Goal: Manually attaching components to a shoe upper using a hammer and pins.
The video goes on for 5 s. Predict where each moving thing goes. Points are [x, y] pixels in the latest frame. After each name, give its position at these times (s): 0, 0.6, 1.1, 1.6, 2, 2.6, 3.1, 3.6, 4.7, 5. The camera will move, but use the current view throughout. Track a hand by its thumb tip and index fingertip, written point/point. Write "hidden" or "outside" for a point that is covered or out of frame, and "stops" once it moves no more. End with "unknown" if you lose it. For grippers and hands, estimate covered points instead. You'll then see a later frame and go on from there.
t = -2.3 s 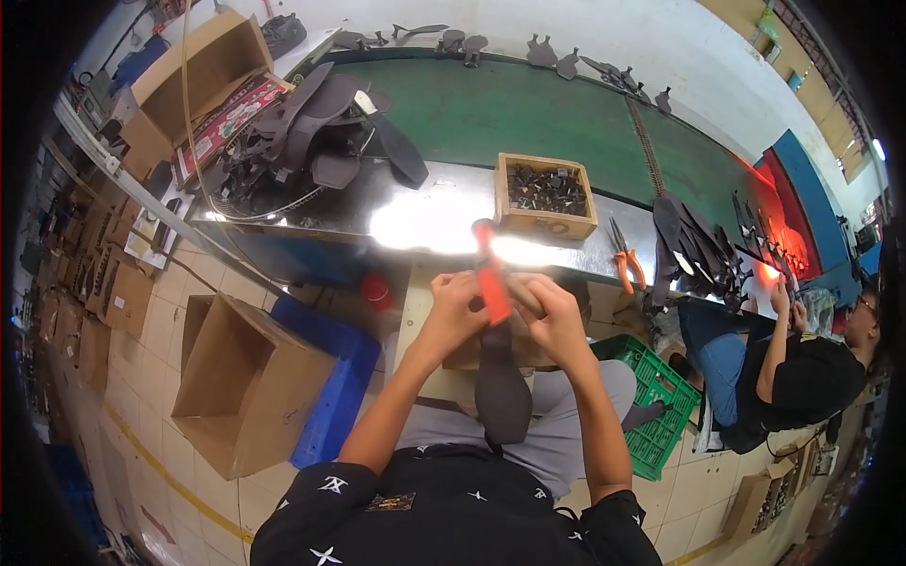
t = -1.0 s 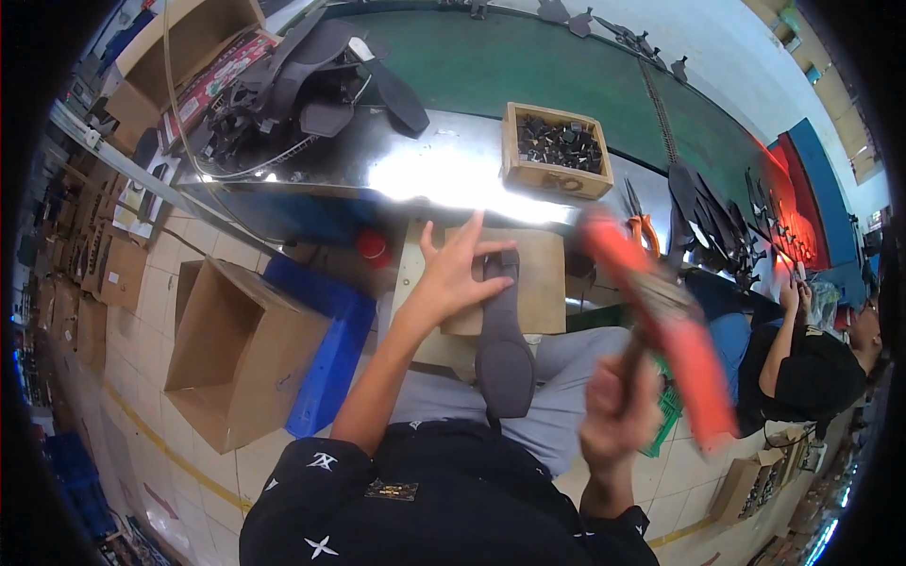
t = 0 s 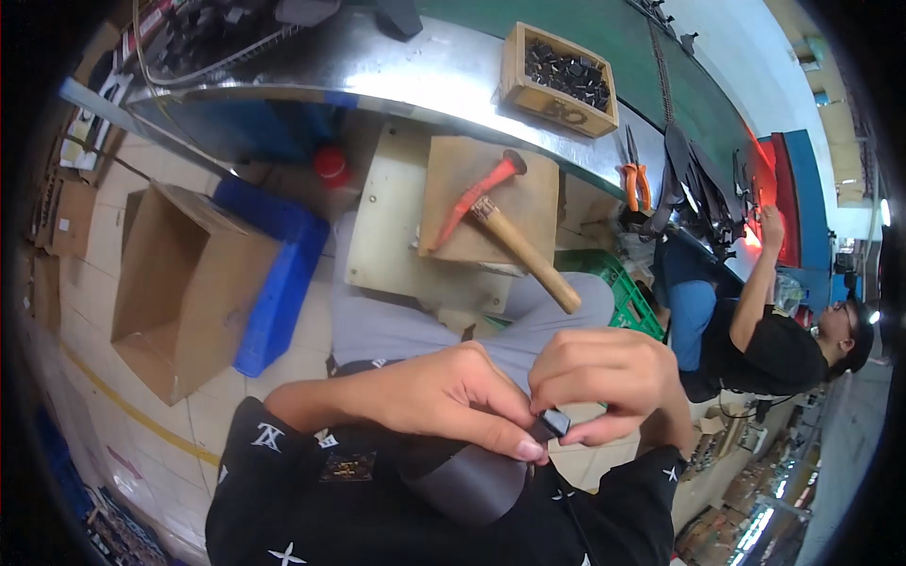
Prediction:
orange-handled pliers: [636, 173] [636, 173] [636, 173] [652, 180] [661, 316] [614, 358] [606, 371] [595, 379] [649, 183] [649, 183]
dark high-heel shoe sole: [478, 474] [472, 503] [472, 504] [491, 360] [537, 378] [547, 412] [532, 414] [525, 417] [549, 471] [556, 482]
small black heel tip pin: [553, 422] [554, 467] [559, 469] [578, 367] [584, 296] [587, 332] [569, 336] [556, 337] [591, 393] [592, 407]
left hand: [531, 450]/[531, 447] [515, 490]/[516, 480] [515, 491]/[517, 482] [524, 313]/[524, 310] [584, 326]/[570, 335] [590, 366]/[566, 363] [567, 367]/[550, 369] [555, 367]/[540, 365] [594, 422]/[580, 444] [583, 435]/[572, 453]
right hand: [556, 447]/[542, 402] [547, 485]/[548, 435] [550, 483]/[549, 447] [644, 189]/[650, 193] [650, 340]/[628, 326] [619, 395]/[628, 379] [614, 411]/[621, 387] [604, 425]/[616, 395] [649, 396]/[557, 376] [656, 411]/[574, 405]

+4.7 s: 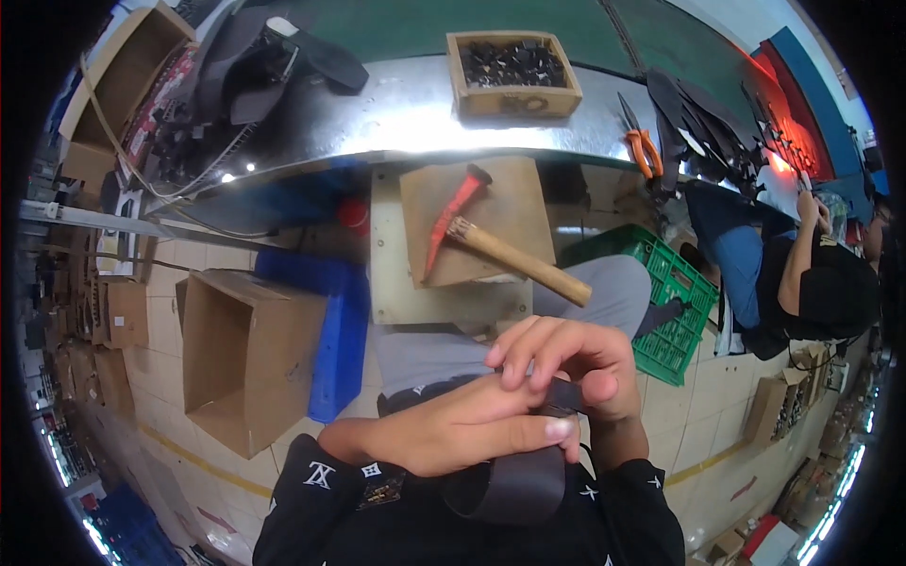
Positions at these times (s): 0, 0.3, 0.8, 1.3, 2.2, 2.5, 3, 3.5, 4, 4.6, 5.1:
red-headed hammer with wooden handle: [487, 245] [487, 245] [487, 245] [487, 245] [487, 245] [487, 245] [596, 325] [619, 339] [694, 281] [689, 322] [628, 257]
dark high-heel shoe sole: [524, 478] [540, 489] [540, 450] [377, 239] hidden hidden hidden hidden hidden hidden hidden
dark high-heel shoe sole: hidden hidden hidden hidden [743, 48] [527, 376] [466, 277] [480, 274] [480, 274] [480, 274] [466, 268]
small black heel tip pin: hidden hidden hidden hidden hidden hidden hidden hidden [593, 128] [591, 320] [540, 260]
left hand: [567, 425]/[576, 448] [572, 438]/[579, 456] [561, 387]/[573, 373] [374, 207]/[358, 193] [480, 59]/outside [534, 162]/[499, 72] [483, 182]/[461, 153] [494, 74]/[495, 67] [585, 112]/[583, 105] [576, 347]/[583, 280] [500, 235]/[487, 181]
right hand: [620, 393]/[529, 382] [633, 409]/[551, 409] [545, 374]/[529, 363] [634, 252]/[649, 211] [698, 61]/[693, 72] [559, 198]/[599, 121] [594, 382]/[602, 380] [599, 337]/[602, 331] [654, 272]/[656, 249] [586, 350]/[598, 315] [546, 282]/[556, 259]

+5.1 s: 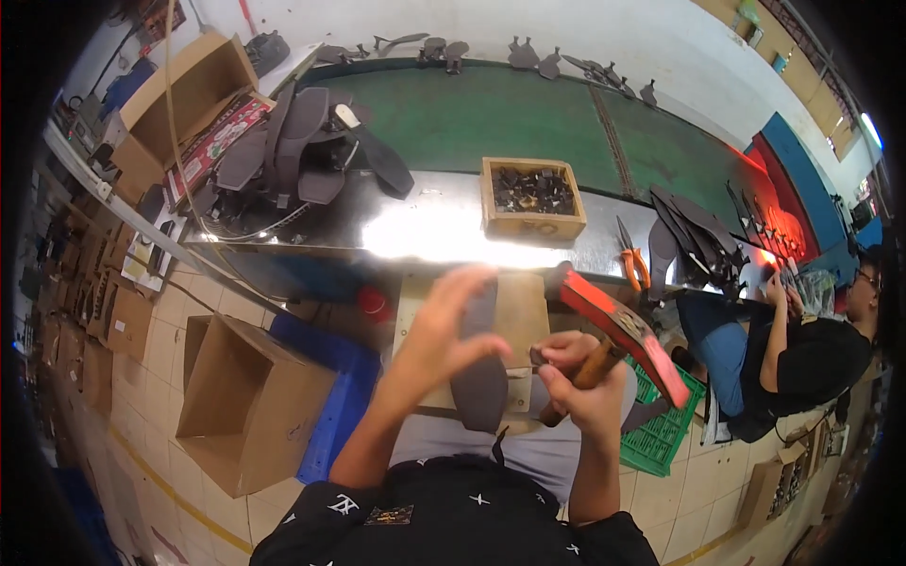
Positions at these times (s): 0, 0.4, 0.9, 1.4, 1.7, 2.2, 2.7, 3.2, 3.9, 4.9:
red-headed hammer with wooden handle: [606, 354] [532, 283] [505, 295] [549, 314] [550, 312] [550, 312] [504, 345] stops
orange-handled pliers: [631, 256] [631, 256] [631, 256] [631, 256] [631, 256] [631, 256] [627, 250] [598, 338] [590, 427] [592, 435]
dark high-heel shoe sole: [478, 361] [488, 374] [489, 377] [490, 378] [490, 377] [488, 418] [496, 481] [523, 467] [520, 482] [513, 490]
small black heel tip pin: [538, 357] [494, 296] [494, 301] [494, 306] [490, 307] [494, 354] [516, 410] [529, 398] [538, 415] [529, 423]
left hand: [509, 337]/[503, 295] [494, 310]/[492, 292] [491, 313]/[491, 293] [487, 316]/[490, 294] [492, 332]/[457, 259] [494, 373]/[501, 358] [518, 437]/[495, 442] [538, 422]/[542, 424] [541, 435]/[545, 449] [533, 447]/[538, 460]
right hand: [542, 373]/[550, 356] [505, 303]/[505, 286] [515, 314]/[512, 291] [540, 350]/[547, 316] [540, 351]/[551, 309] [549, 341]/[554, 308] [617, 269]/[634, 265] [602, 352]/[585, 331] [607, 465]/[599, 445] [603, 481]/[611, 460]

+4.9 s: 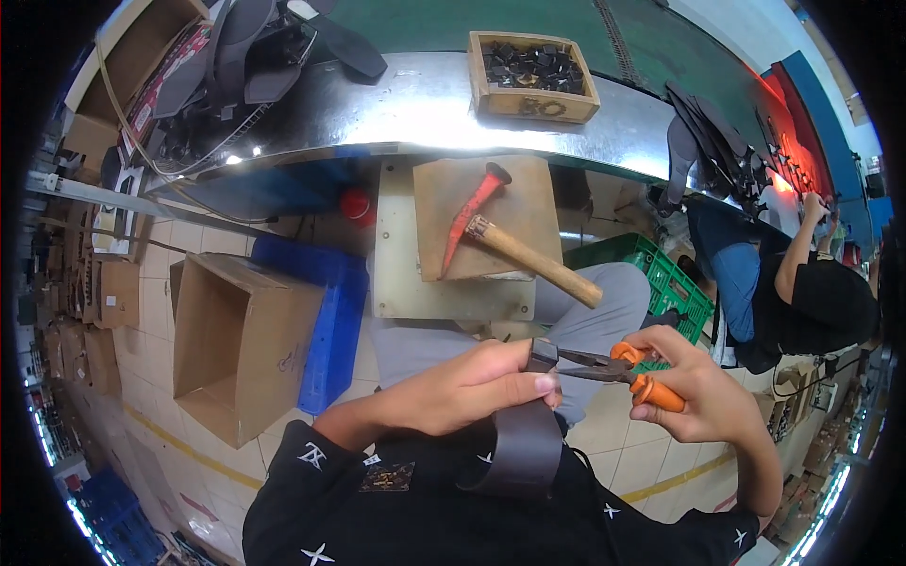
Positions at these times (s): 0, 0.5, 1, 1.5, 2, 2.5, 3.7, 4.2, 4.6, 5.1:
red-headed hammer with wooden handle: [505, 245] [505, 245] [505, 245] [505, 245] [505, 245] [505, 245] [505, 245] [613, 315] [670, 333] [675, 217]
orange-handled pliers: [623, 371] [620, 372] [614, 375] [609, 376] [646, 140] [640, 127] stops
dark high-heel shoe sole: [525, 437] [532, 441] [518, 451] [517, 450] [507, 476] [536, 364] [665, 320] stops
dark high-heel shoe sole: hidden hidden hidden hidden hidden hidden hidden [588, 300] [632, 310] [632, 310]
small black heel tip pin: [544, 351] [550, 352] [547, 363] [539, 360] [529, 408] hidden hidden hidden hidden hidden
left hand: [550, 384]/[554, 396] [558, 384]/[564, 390] [554, 402]/[558, 412] [549, 392]/[553, 402] [536, 441]/[531, 432] [604, 320]/[609, 297] [551, 270]/[578, 195] [502, 159]/[487, 140] [489, 76]/[487, 76] [591, 210]/[607, 159]
right hand: [628, 423]/[637, 396] [624, 421]/[630, 394] [636, 413]/[628, 396] [638, 415]/[626, 396] [644, 153]/[654, 152] [581, 423]/[553, 357] [635, 314]/[625, 238] [609, 340]/[620, 340] [644, 336]/[648, 354] [642, 243]/[630, 217]

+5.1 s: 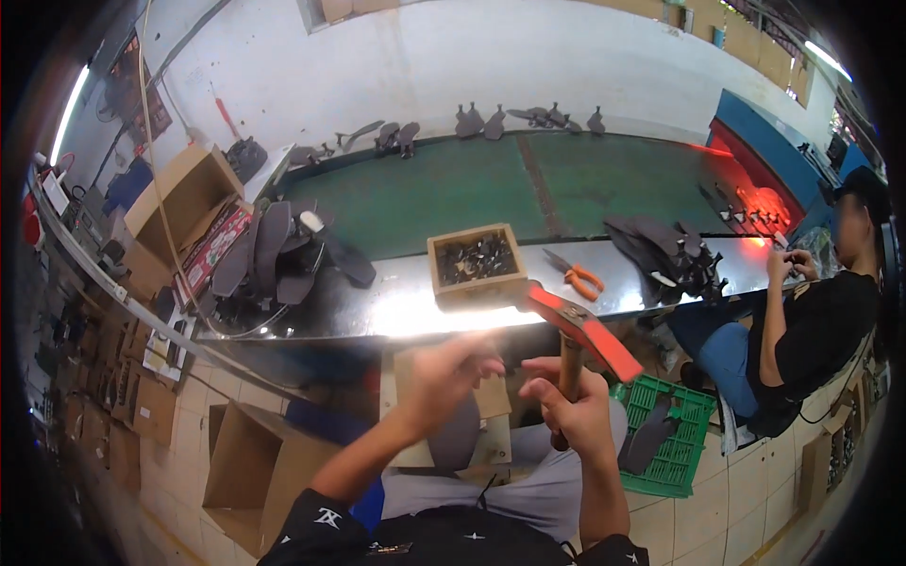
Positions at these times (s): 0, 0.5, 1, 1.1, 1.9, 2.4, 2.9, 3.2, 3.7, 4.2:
red-headed hammer with wooden handle: [572, 351] [537, 348] [484, 327] [480, 329] [471, 330] [493, 341] [508, 378] [494, 378] [518, 363] [469, 398]
dark high-heel shoe sole: [454, 429] [445, 404] [448, 430] [449, 437] [447, 436] [445, 435] [446, 437] [446, 438] [440, 428] [417, 507]
small black heel tip pin: [507, 368] [495, 368] [458, 361] [458, 364] [466, 364] [465, 365] [462, 369] [461, 372] [457, 387] hidden
left hand: [496, 368]/[497, 330] [461, 348]/[444, 316] [463, 372]/[457, 356] [465, 377]/[459, 361] [468, 377]/[464, 364] [467, 374]/[466, 359] [463, 381]/[461, 366] [462, 391]/[420, 332] [455, 403]/[459, 387] [458, 484]/[474, 490]
right hand: [532, 381]/[529, 364] [502, 376]/[502, 370] [465, 359]/[466, 353] [464, 359]/[466, 354] [469, 353]/[473, 348] [491, 379]/[498, 353] [498, 428]/[496, 386] [495, 419]/[495, 382] [514, 403]/[511, 370] [474, 458]/[437, 462]

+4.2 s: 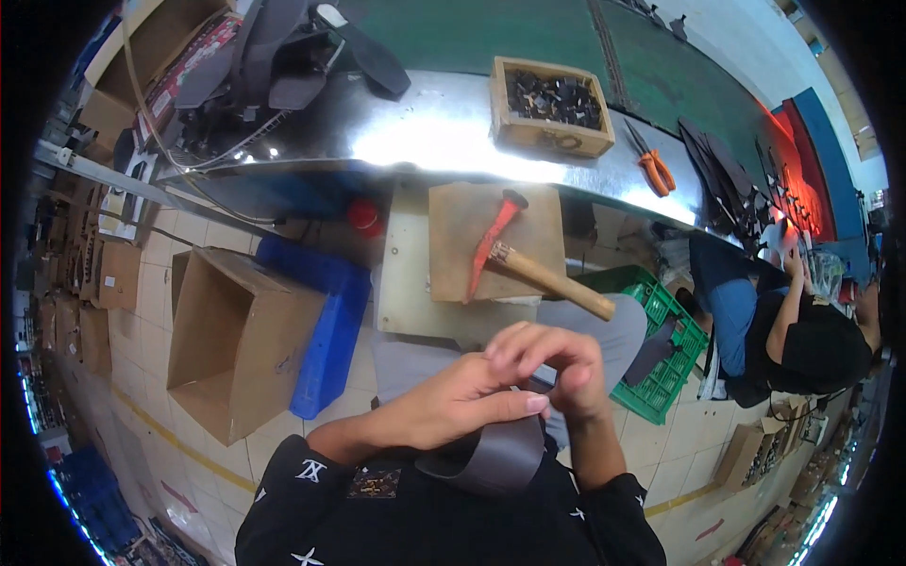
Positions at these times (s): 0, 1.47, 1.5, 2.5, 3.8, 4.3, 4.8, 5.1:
red-headed hammer with wooden handle: [524, 267] [524, 267] [524, 267] [524, 267] [524, 267] [520, 278] [668, 441] [670, 421]
dark high-heel shoe sole: [503, 450] [537, 491] [540, 494] [186, 39] hidden hidden hidden hidden
dark high-heel shoe sole: hidden hidden hidden hidden [819, 164] [512, 340] [555, 306] [555, 306]
left hand: [543, 408]/[546, 409] [564, 454]/[561, 468] [566, 452]/[562, 469] [167, 67]/[154, 86] [608, 172]/[627, 73] [494, 232]/[498, 213] [521, 109]/[524, 99] [499, 98]/[499, 99]
right hand: [586, 383]/[511, 369] [622, 427]/[545, 438] [622, 428]/[544, 437] [679, 360]/[663, 359] [782, 168]/[780, 137] [548, 321]/[559, 284] [661, 423]/[652, 414] [657, 403]/[643, 396]

